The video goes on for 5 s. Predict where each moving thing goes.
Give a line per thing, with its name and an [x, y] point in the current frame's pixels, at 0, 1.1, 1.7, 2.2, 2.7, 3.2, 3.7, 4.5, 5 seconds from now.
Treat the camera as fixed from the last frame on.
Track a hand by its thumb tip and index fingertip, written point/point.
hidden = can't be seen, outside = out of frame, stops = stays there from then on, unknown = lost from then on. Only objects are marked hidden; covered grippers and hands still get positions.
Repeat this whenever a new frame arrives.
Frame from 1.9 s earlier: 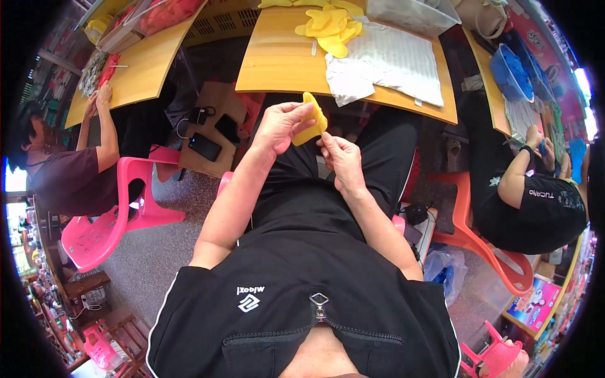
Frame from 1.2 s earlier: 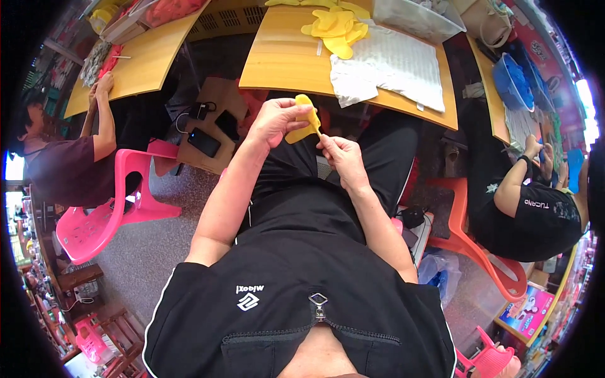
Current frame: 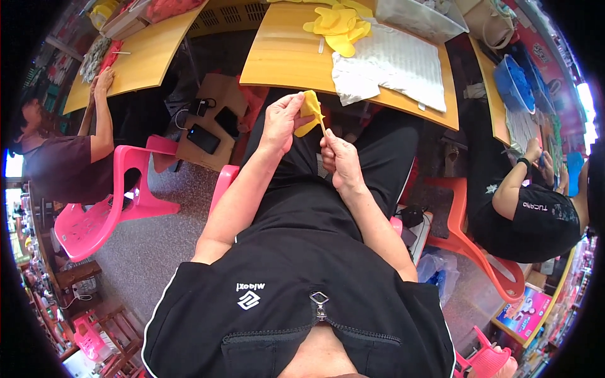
yellow banana-shaped fabric cover: [310, 111] [313, 112] [310, 107] [308, 110] [318, 111] [327, 107] [322, 104] [324, 85] [305, 90]
thin wooden stick: hidden [325, 142] [325, 142] [330, 136] [341, 132] [346, 131] [337, 135] [337, 127] [333, 123]
left hand: [300, 94]/[310, 96] [309, 99]/[315, 100] [304, 91]/[315, 93] [313, 110]/[314, 108] [310, 124]/[311, 120] [308, 130]/[313, 126] [314, 97]/[322, 84] [317, 75]/[329, 81] [293, 78]/[305, 85]

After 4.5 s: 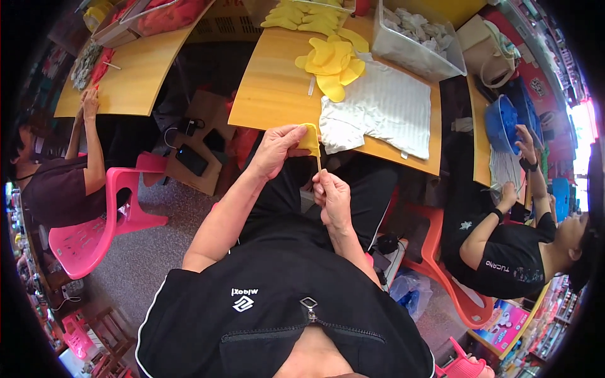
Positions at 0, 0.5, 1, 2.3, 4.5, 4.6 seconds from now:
yellow banana-shaped fabric cover: [309, 138] [291, 137] [275, 150] [270, 158] [296, 162] [295, 162]
thin wooden stick: [320, 171] [316, 163] [360, 105] [346, 101] stops
bunch of clear filling packets: hidden hidden hidden [408, 17] [385, 105] [385, 105]
left hand: [303, 128]/[314, 132] [280, 124]/[291, 130] [262, 135]/[275, 139] [257, 143]/[269, 150] [287, 144]/[298, 152] [285, 144]/[296, 152]
right hand: [325, 171]/[315, 180] [320, 161]/[313, 168] [364, 104]/[361, 98] [417, 25]/[418, 11] [367, 142]/[364, 131] [367, 144]/[364, 131]

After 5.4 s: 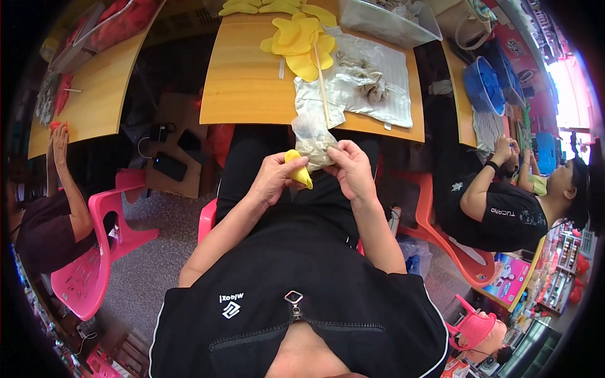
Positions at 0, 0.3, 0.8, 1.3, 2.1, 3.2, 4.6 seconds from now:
yellow banana-shaped fabric cover: [299, 169] [290, 171] [292, 183] [293, 188] [288, 174] [291, 152] [299, 169]
small clear packet of filling: [315, 142] [308, 164] [312, 167] [317, 164] [323, 156] [319, 163] [322, 154]
left hand: [305, 158]/[306, 162] [298, 163]/[298, 163] [301, 174]/[301, 171] [305, 179]/[303, 180] [300, 165]/[302, 155] [308, 145]/[306, 143] [316, 166]/[315, 162]
right hand: [329, 150]/[332, 148] [328, 167]/[332, 165] [322, 165]/[308, 157] [317, 165]/[316, 151] [324, 157]/[326, 142] [327, 150]/[327, 149] [335, 136]/[331, 136]

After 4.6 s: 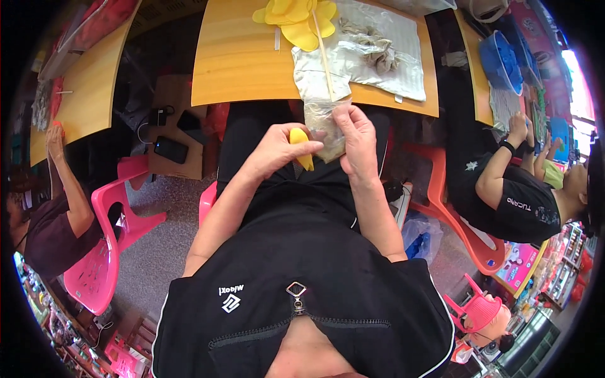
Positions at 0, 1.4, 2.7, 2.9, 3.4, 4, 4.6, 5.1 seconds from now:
yellow banana-shaped fabric cover: [301, 148] [300, 160] [281, 131] [283, 133] [287, 135] [293, 135] [304, 128] [312, 122]
small clear packet of filling: [325, 130] [320, 140] [324, 140] [318, 148] [319, 150] [317, 152] [320, 148] [319, 145]
left hand: [319, 144]/[318, 139] [319, 157]/[320, 130] [278, 126]/[283, 119] [276, 123]/[281, 120] [287, 129]/[291, 126] [299, 134]/[301, 133] [306, 133]/[299, 125] [313, 136]/[308, 134]
right hand: [339, 110]/[334, 110] [317, 135]/[314, 126] [322, 137]/[321, 126] [315, 146]/[312, 136] [312, 146]/[310, 141] [307, 147]/[309, 144] [311, 136]/[312, 134] [313, 132]/[313, 132]

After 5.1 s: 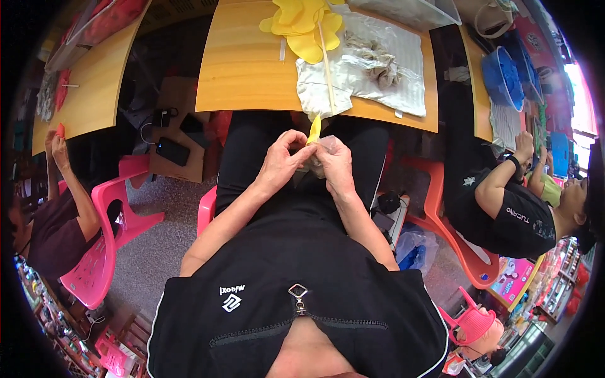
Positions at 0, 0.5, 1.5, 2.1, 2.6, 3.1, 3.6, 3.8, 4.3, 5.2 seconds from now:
yellow banana-shaped fabric cover: [314, 134] [314, 139] [305, 143] [299, 143] [311, 135] [311, 140] [309, 148] [305, 150] [301, 159] [294, 157]
small clear packet of filling: [320, 157] [327, 149] [320, 156] [311, 159] [315, 160] [313, 166] [314, 171] [313, 173] [311, 176] [312, 166]
left hand: [313, 148]/[308, 145] [318, 153]/[317, 150] [306, 141]/[310, 142] [300, 139]/[305, 140] [306, 152]/[305, 146] [303, 152]/[305, 142] [298, 157]/[303, 149] [299, 163]/[303, 152] [305, 164]/[306, 159] [297, 160]/[304, 159]
right hand: [314, 144]/[314, 144] [318, 147]/[324, 145] [320, 142]/[321, 137] [311, 150]/[309, 141] [316, 148]/[315, 131] [314, 153]/[315, 138] [314, 153]/[312, 147] [312, 154]/[310, 148] [307, 159]/[309, 159] [304, 170]/[313, 148]

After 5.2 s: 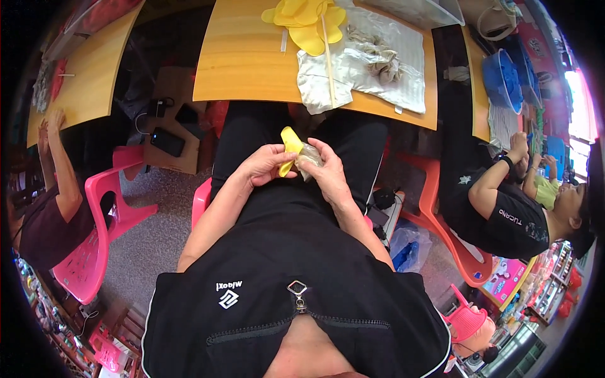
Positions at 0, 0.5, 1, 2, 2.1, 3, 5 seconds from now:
yellow banana-shaped fabric cover: [290, 149] [287, 153] [298, 145] [300, 147] [300, 146] [303, 145] [301, 149]
left hand: [294, 152]/[300, 152] [296, 167]/[295, 152] [291, 156]/[289, 152] [290, 149]/[288, 145] [289, 148]/[287, 144] [291, 164]/[295, 156] [302, 147]/[302, 142]
right hand: [301, 162]/[310, 140] [308, 158]/[304, 148] [308, 155]/[307, 148] [302, 157]/[306, 150] [300, 158]/[306, 151] [310, 153]/[314, 148] [304, 153]/[306, 145]

